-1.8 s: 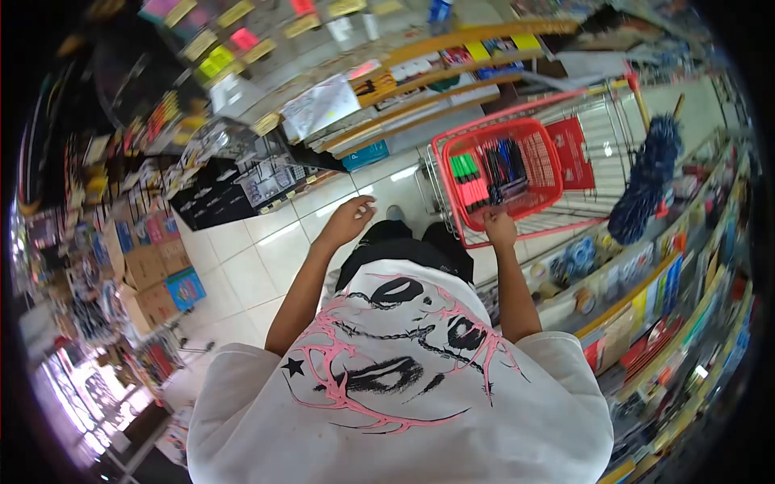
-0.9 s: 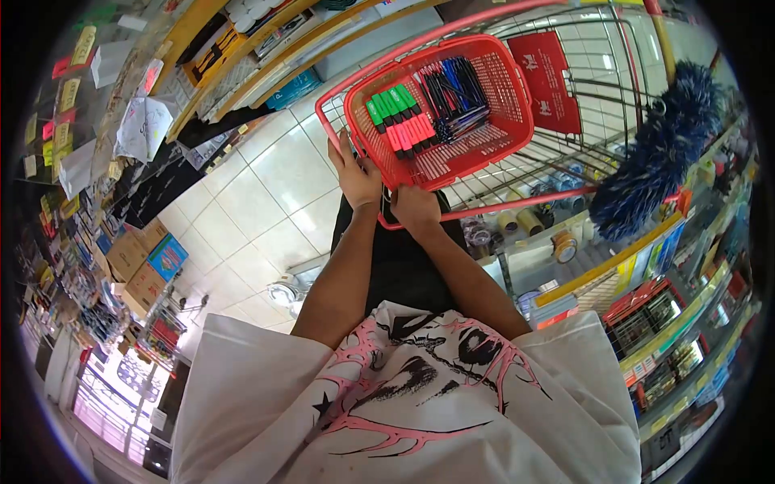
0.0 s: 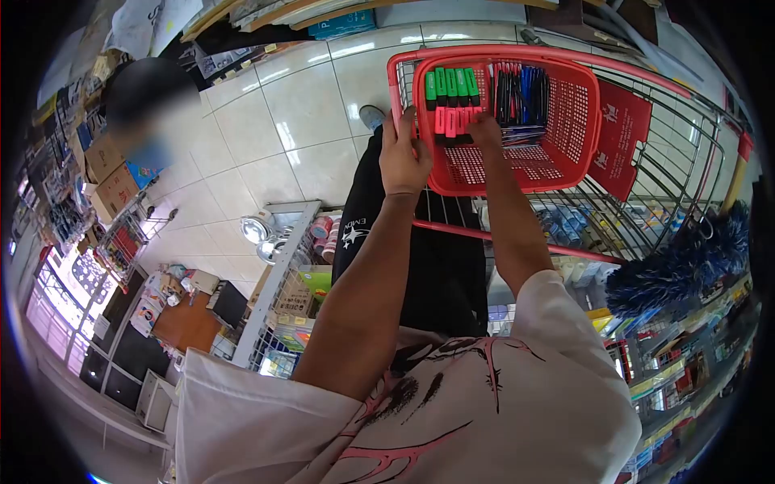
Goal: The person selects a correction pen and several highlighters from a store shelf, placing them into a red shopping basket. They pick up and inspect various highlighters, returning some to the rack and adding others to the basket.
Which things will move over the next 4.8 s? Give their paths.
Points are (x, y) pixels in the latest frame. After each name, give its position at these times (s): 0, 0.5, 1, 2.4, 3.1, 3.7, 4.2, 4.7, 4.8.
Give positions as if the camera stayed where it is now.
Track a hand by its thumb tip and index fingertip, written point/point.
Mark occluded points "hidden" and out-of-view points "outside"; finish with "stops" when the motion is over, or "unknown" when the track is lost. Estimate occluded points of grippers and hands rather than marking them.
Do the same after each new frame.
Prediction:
pink highlighter: (478, 120) (477, 124) (499, 150) hidden hidden hidden hidden hidden hidden
left hand: (415, 141)/(413, 107) (415, 141)/(409, 110) (417, 144)/(409, 109) (206, 166)/(213, 161) (188, 149)/(195, 144) (180, 160)/(186, 152) (177, 166)/(182, 156) (171, 134)/(177, 119) (189, 141)/(194, 128)
right hand: (462, 122)/(473, 118) (440, 131)/(454, 129) (495, 148)/(495, 151) unknown

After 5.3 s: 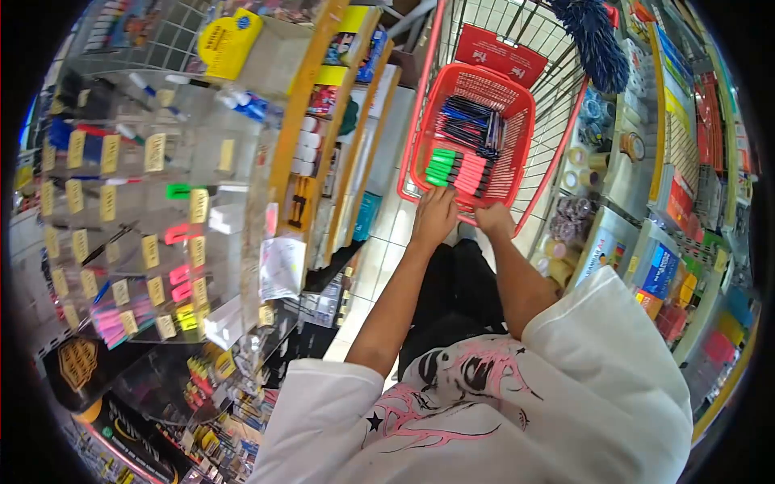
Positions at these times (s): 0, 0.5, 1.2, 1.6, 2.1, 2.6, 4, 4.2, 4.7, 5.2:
pink highlighter: (476, 162) (476, 162) (468, 162) (468, 170) (470, 168) (473, 167) (393, 172) (371, 197) (246, 247) (160, 277)
left hand: (451, 202)/(453, 196) (458, 179)/(454, 186) (456, 180)/(453, 193) (449, 177)/(449, 190) (448, 179)/(449, 191) (448, 181)/(448, 191) (378, 236)/(376, 195) (357, 260)/(352, 222) (275, 307)/(264, 287) (273, 309)/(270, 292)
right hand: (479, 209)/(487, 214) (482, 203)/(486, 215) (466, 170)/(471, 165) (461, 168)/(463, 154) (468, 161)/(467, 153) (471, 164)/(471, 158) (390, 157)/(375, 145) (361, 183)/(349, 184) (216, 289)/(201, 271) (149, 296)/(138, 295)

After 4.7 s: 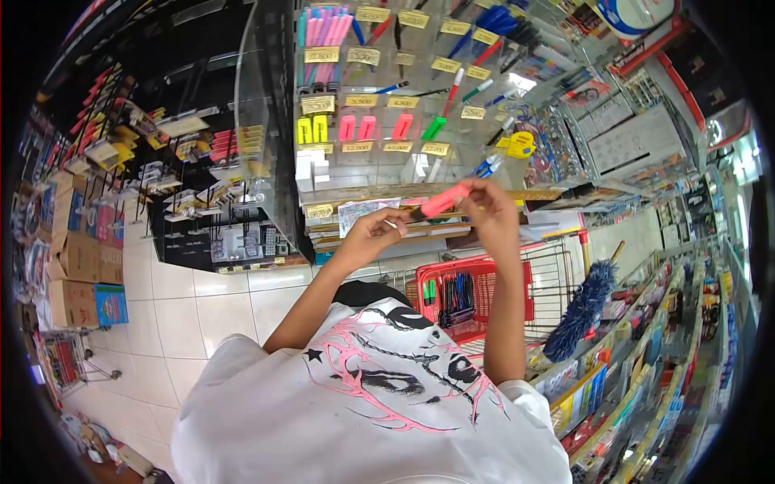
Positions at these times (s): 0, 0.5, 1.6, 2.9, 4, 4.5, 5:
pink highlighter: (441, 202) (398, 117) (384, 126) stops
left hand: (404, 233)/(409, 219) (378, 227)/(384, 220) (368, 224)/(375, 217) (378, 234)/(384, 231) (457, 310)/(456, 304) (451, 308)/(447, 309) (451, 308)/(448, 307)
right hand: (457, 199)/(462, 186) (408, 115)/(408, 102) (390, 126)/(389, 119) (460, 297)/(457, 311) (474, 335)/(471, 341) (465, 342)/(465, 345) (453, 310)/(453, 314)

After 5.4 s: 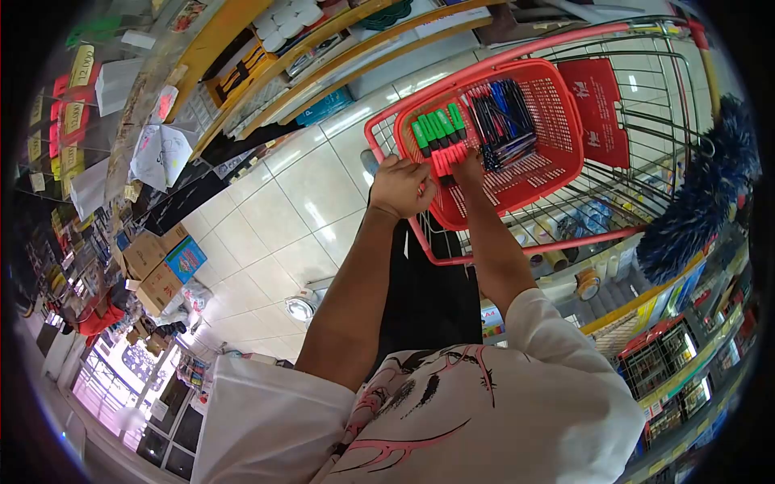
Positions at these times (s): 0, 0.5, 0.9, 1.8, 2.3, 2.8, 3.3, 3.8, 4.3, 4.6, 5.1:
pink highlighter: (464, 155) (468, 148) (546, 202) (266, 175) hidden (50, 134) (60, 115) stops
left hand: (426, 181)/(422, 179) (429, 181)/(423, 180) (434, 194)/(435, 187) (228, 249)/(246, 215) (134, 241)/(149, 223) (132, 264)/(141, 249) (137, 261)/(145, 246) (135, 259)/(144, 241) (138, 257)/(150, 239) (145, 256)/(152, 238) (158, 257)/(171, 237)
right hand: (453, 162)/(471, 148) (465, 160)/(470, 158) (543, 238)/(550, 223) (231, 201)/(239, 156) unknown

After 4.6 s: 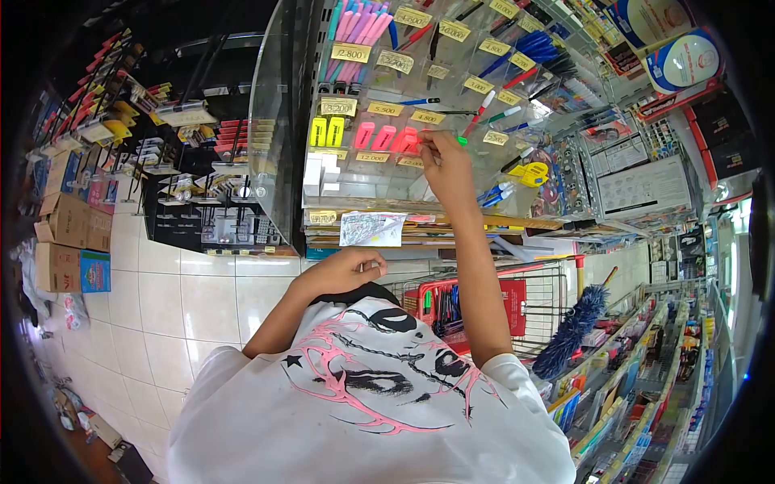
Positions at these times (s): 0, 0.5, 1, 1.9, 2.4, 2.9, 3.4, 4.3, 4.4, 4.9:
pink highlighter: (423, 327) (423, 327) (423, 327) (417, 327) (436, 317) (484, 340) (454, 277) (438, 138) (433, 141) (427, 143)
left hand: (383, 273)/(384, 268) (405, 282)/(405, 278) (457, 312)/(451, 310) (435, 325)/(436, 322) (436, 326)/(436, 323) (462, 324)/(460, 323) (451, 286)/(451, 281) (398, 249)/(402, 244) stops
right hand: (425, 147)/(424, 136) (475, 285)/(463, 296) (434, 359)/(427, 369) (414, 329)/(421, 326) (433, 323)/(433, 322) (485, 345)/(481, 340) (465, 288)/(472, 276) (451, 143)/(454, 127) (446, 146)/(448, 131) (437, 150)/(438, 138)

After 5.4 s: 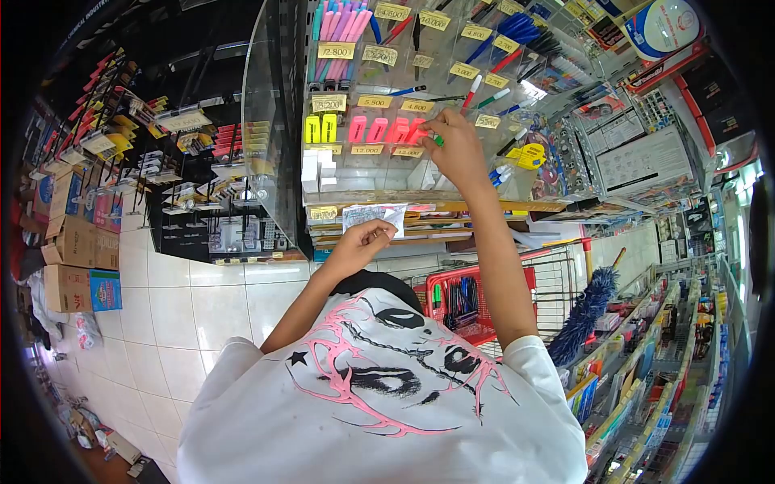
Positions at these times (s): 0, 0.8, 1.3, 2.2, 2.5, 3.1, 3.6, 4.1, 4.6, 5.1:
pink highlighter: (427, 322) (427, 322) (427, 322) (427, 322) (427, 322) (427, 322) (423, 319) (423, 324) (483, 312) (528, 333)
left hand: (387, 237)/(392, 234) (386, 238)/(392, 233) (386, 238)/(394, 233) (461, 278)/(448, 285) (470, 313)/(464, 310) (447, 319)/(442, 318) (446, 316)/(443, 317) (446, 317)/(443, 317) (450, 317)/(444, 317) (457, 317)/(449, 316)
right hand: (425, 140)/(426, 126) (424, 141)/(424, 126) (426, 140)/(426, 126) (456, 331)/(454, 345) (453, 336)/(448, 345) (450, 331)/(446, 340) (421, 322)/(427, 321) (423, 328)/(426, 328) (484, 319)/(482, 314) (527, 340)/(530, 325)

